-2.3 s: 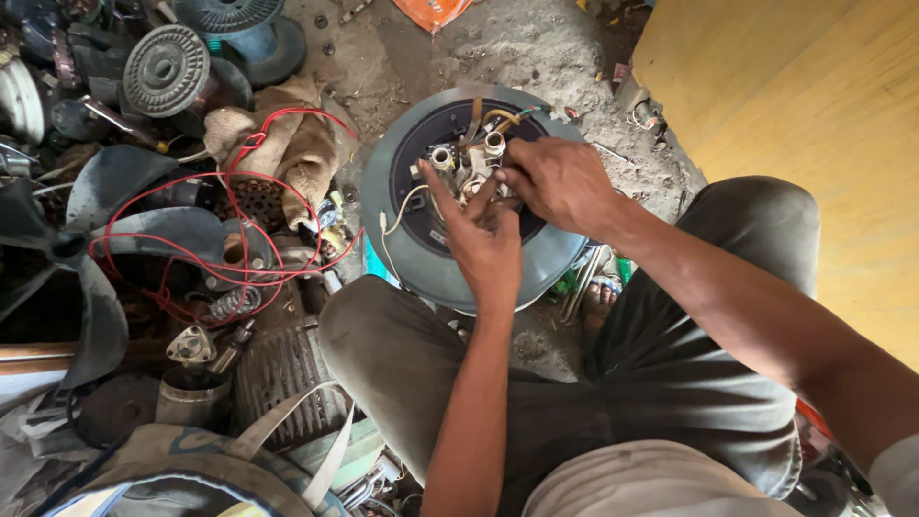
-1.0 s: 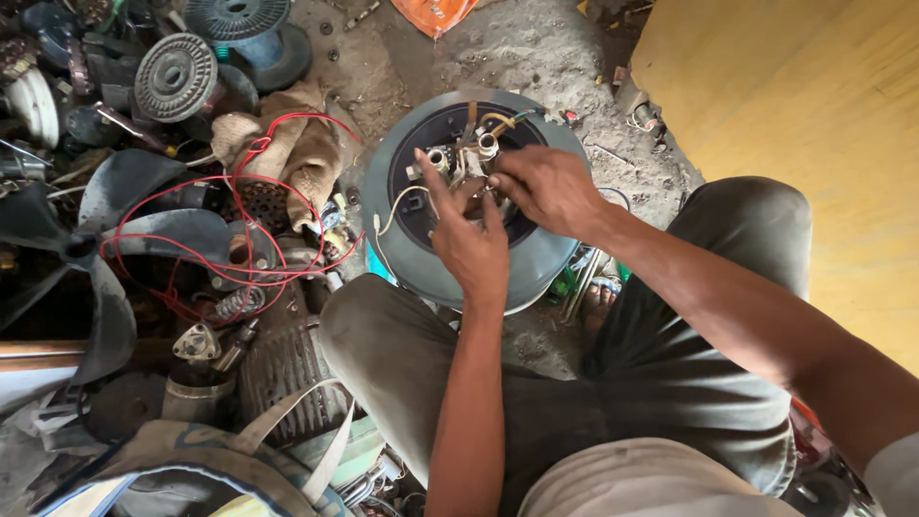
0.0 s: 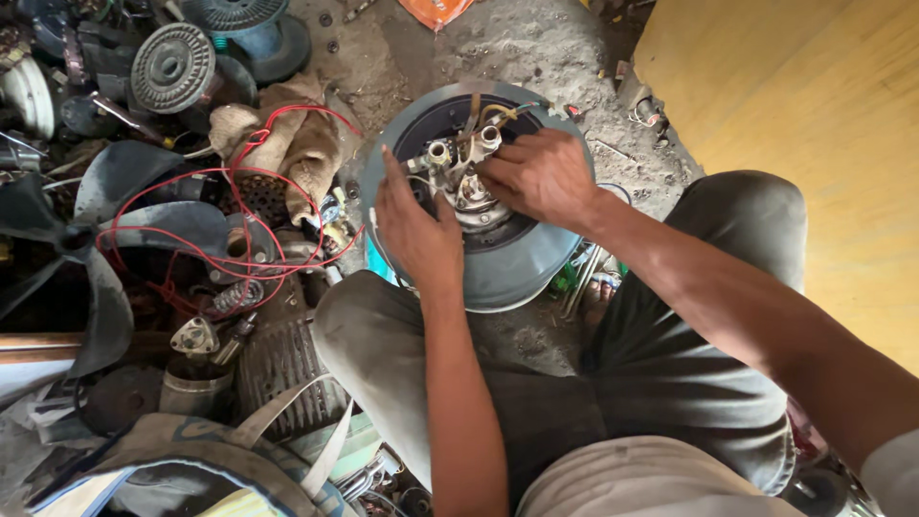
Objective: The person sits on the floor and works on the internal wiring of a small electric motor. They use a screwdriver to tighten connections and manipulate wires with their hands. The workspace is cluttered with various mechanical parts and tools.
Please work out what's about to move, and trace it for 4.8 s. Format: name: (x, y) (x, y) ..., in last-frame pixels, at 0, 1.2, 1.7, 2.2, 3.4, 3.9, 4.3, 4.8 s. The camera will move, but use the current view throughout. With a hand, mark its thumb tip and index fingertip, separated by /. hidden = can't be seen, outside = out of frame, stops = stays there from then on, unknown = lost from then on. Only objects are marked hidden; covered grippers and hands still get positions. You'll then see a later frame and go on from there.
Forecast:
white wire with connector: (412, 178) (395, 190) stops
left hand: (439, 193)/(377, 148) (472, 199)/(467, 165) (473, 193)/(469, 175) (476, 195)/(472, 190) (318, 250)/(312, 230) (394, 243)/(352, 234) (397, 233)/(353, 231) (390, 240)/(348, 226)
right hand: (486, 183)/(492, 174) (498, 186)/(486, 172) (485, 182)/(486, 167) (481, 180)/(497, 167) (500, 183)/(485, 148) (499, 176)/(501, 163) (500, 176)/(508, 168) (505, 174)/(485, 138)

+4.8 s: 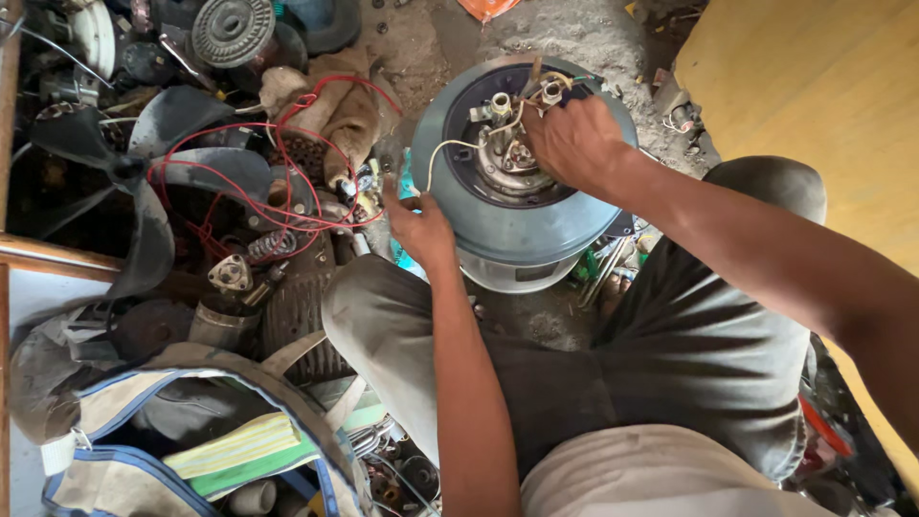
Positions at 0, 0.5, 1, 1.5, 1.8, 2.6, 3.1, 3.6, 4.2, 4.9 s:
white wire with connector: (442, 144) (442, 144) (444, 150) (463, 148) (474, 154) (459, 202) (458, 204) (457, 204) (454, 204) (445, 207)
left hand: (423, 197)/(385, 178) (417, 186)/(366, 164) (417, 185)/(366, 159) (433, 186)/(384, 152) (440, 185)/(392, 150) (543, 168)/(533, 114) (541, 167)/(529, 109) (535, 165)/(521, 107) (532, 162)/(509, 102) (525, 163)/(456, 106)
right hand: (546, 140)/(531, 103) (536, 142)/(546, 125) (533, 144)/(554, 143) (521, 169)/(524, 151) (540, 158)/(539, 145) (550, 170)/(557, 158) (554, 163)/(558, 154) (553, 164)/(553, 154) (566, 149)/(557, 132) (567, 159)/(566, 141)

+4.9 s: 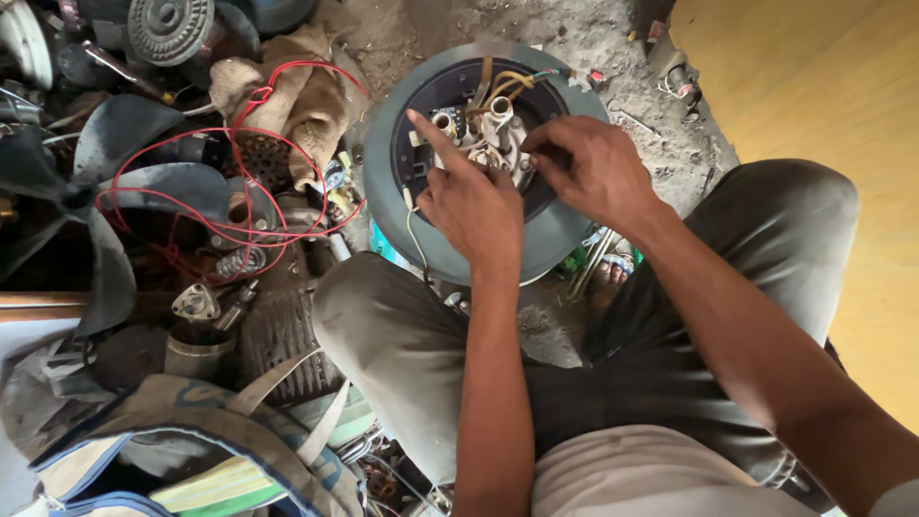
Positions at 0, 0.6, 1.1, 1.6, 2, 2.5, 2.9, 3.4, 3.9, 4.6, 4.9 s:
right hand: (538, 164)/(535, 145) (537, 178)/(533, 158) (533, 183)/(530, 162) (525, 178)/(514, 149) (518, 177)/(503, 151) (508, 174)/(513, 146) (501, 167)/(512, 145) (507, 168)/(504, 153) stops

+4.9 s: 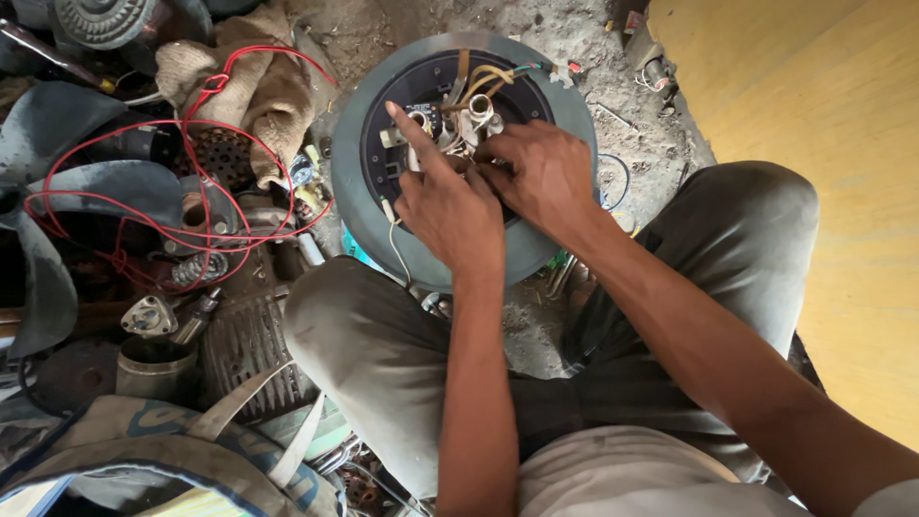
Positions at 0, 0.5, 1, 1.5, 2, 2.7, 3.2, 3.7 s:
round grey motor housing: (464, 159) (463, 163) (466, 164) (468, 162) (473, 164) (477, 142) (484, 123) (474, 242)
white wire with connector: (391, 240) (394, 240) (395, 241) (397, 239) (402, 240) (402, 227) (410, 204) hidden
left hand: (474, 166)/(385, 112) (472, 169)/(376, 116) (473, 166)/(376, 112) (471, 168)/(379, 115) (472, 170)/(376, 119) (474, 156)/(373, 97) (479, 151)/(380, 79) (469, 257)/(396, 210)
right hand: (486, 172)/(488, 158) (485, 173)/(489, 162) (498, 181)/(486, 158) (501, 182)/(484, 155) (506, 191)/(489, 157) (786, 122)/(784, 110) (654, 275)/(649, 261) (631, 327)/(621, 309)

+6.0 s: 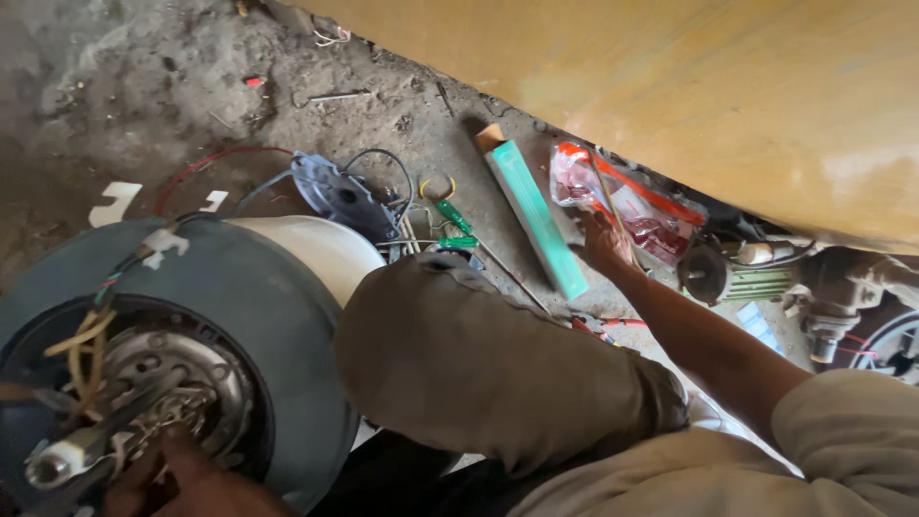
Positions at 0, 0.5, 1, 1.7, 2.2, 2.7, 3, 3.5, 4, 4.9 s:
round grey motor housing: hidden (154, 416) (114, 488) (102, 494) (94, 490) (97, 485) (94, 488) stops
red-handled screwdriver: hidden (583, 230) (472, 120) outside outside outside outside outside outside outside
right hand: (568, 246)/(574, 214) (579, 240)/(588, 209) (458, 142)/(466, 114) outside (48, 492)/outside (33, 499)/outside (40, 493)/outside (41, 487)/outside (36, 505)/outside outside

